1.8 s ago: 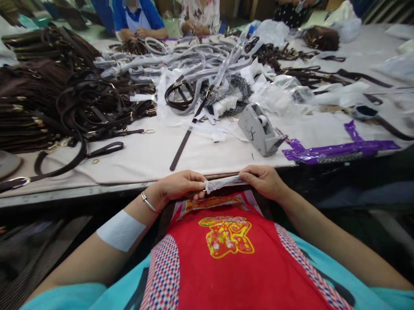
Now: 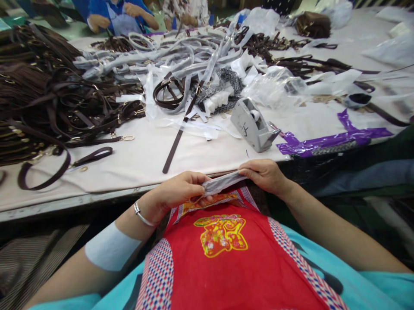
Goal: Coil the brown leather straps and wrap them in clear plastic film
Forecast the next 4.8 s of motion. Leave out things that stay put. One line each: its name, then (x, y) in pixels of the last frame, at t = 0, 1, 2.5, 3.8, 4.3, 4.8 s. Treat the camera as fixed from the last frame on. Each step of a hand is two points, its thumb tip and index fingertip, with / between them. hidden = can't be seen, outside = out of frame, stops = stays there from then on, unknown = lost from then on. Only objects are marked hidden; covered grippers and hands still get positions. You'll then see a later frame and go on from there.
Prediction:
brown strap in translucent film sleeve: (223, 182) (222, 191) (221, 130) (188, 129) (149, 112) (169, 123)
left hand: (212, 196)/(216, 195) (214, 205)/(206, 214) (197, 157)/(195, 161) (192, 154)/(194, 140) (79, 76)/(127, 108) (177, 136)/(180, 122)
right hand: (240, 173)/(238, 175) (241, 184)/(231, 177) (238, 127)/(234, 126) (227, 122)/(223, 131) (198, 145)/(191, 143) (249, 140)/(231, 155)

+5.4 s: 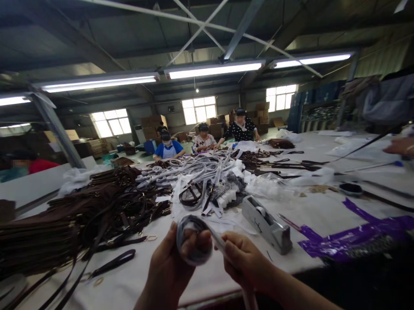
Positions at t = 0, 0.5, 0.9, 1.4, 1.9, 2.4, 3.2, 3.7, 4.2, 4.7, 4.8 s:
brown strap in translucent film sleeve: (195, 240) (186, 213) (213, 243) (218, 282) (220, 273) (235, 301) outside outside outside stops
left hand: (182, 225)/(191, 243) (181, 208)/(189, 210) (227, 258)/(216, 254) (212, 262)/(220, 295) (202, 252)/(221, 279) (230, 304)/outside outside outside outside outside outside
right hand: (218, 250)/(220, 255) (218, 279)/(222, 302) (237, 248)/(237, 266) (232, 256)/(235, 270) (226, 259)/(224, 271) outside/(238, 298) (231, 235)/(231, 238) unknown

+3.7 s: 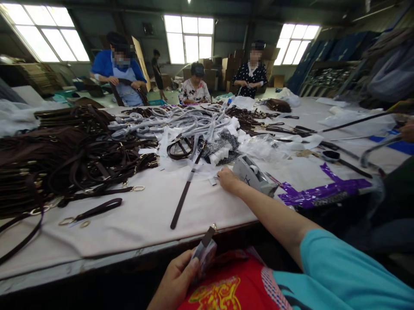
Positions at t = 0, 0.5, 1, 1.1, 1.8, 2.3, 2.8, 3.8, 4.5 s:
brown strap in translucent film sleeve: (204, 251) (208, 252) (207, 252) (209, 252) (207, 247) (204, 247) (200, 230) (206, 195) (210, 205)
small white paper strip: hidden hidden (221, 188) (221, 188) (232, 197) (222, 193) (222, 197) (217, 203) (210, 205)
left hand: (200, 259)/(206, 265) (202, 260)/(207, 267) (201, 260)/(205, 269) (203, 260)/(208, 267) (203, 254)/(208, 256) (201, 255)/(205, 259) (195, 237)/(199, 243) (201, 196)/(199, 193) (208, 209)/(204, 216)

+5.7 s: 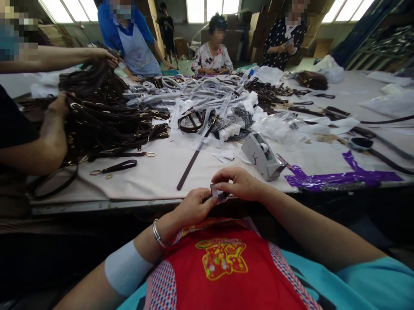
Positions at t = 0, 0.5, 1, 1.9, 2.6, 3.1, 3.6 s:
brown strap in translucent film sleeve: (219, 193) (220, 201) (222, 205) (215, 203) (219, 191) (227, 186) (227, 185)
small white paper strip: (215, 191) (218, 199) (220, 204) (216, 197) (216, 190) (224, 187) (224, 186)
left hand: (220, 198)/(221, 204) (220, 203)/(218, 213) (222, 207)/(225, 214) (218, 205)/(214, 213) (220, 192)/(216, 201) (227, 189)/(227, 194) (228, 190)/(227, 192)
right hand: (215, 187)/(213, 184) (216, 192)/(217, 194) (222, 199)/(221, 205) (220, 202)/(222, 205) (233, 199)/(223, 190) (282, 155)/(279, 160) (288, 164)/(287, 165)

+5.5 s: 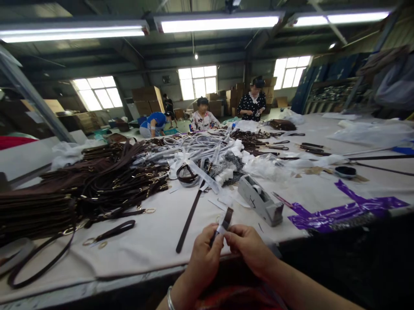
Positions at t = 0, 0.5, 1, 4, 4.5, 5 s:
brown strap in translucent film sleeve: (221, 229) (226, 227) (149, 149) hidden hidden hidden
left hand: (224, 235)/(228, 238) (227, 233)/(232, 239) (166, 150)/(168, 148) (184, 163)/(182, 164) (230, 162)/(227, 162) (216, 188)/(214, 191)
right hand: (223, 234)/(227, 243) (225, 233)/(227, 243) (247, 228)/(242, 219) (207, 221)/(205, 220) (203, 229)/(205, 227) (246, 223)/(241, 213)

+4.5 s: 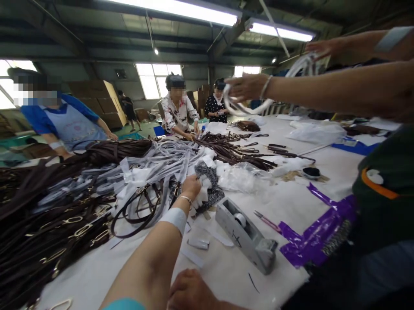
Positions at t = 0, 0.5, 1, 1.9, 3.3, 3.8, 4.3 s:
gray tape dispenser: (245, 235) (245, 235) (243, 226) (233, 200) (232, 199) (232, 190) (230, 200)
black-and-white speckled cloth: (207, 187) (201, 195) (195, 194) stops
left hand: (203, 181)/(199, 181) (186, 232)/(183, 237) (215, 196)/(215, 194) (229, 224)/(230, 229) (247, 203)/(244, 203) (244, 187)/(239, 191) (252, 216)/(249, 209)
right hand: outside/(172, 308) outside/(231, 300) (255, 242)/(262, 229) (243, 210)/(249, 202) (255, 200)/(250, 202) (234, 236)/(228, 234) (283, 230)/(284, 229)

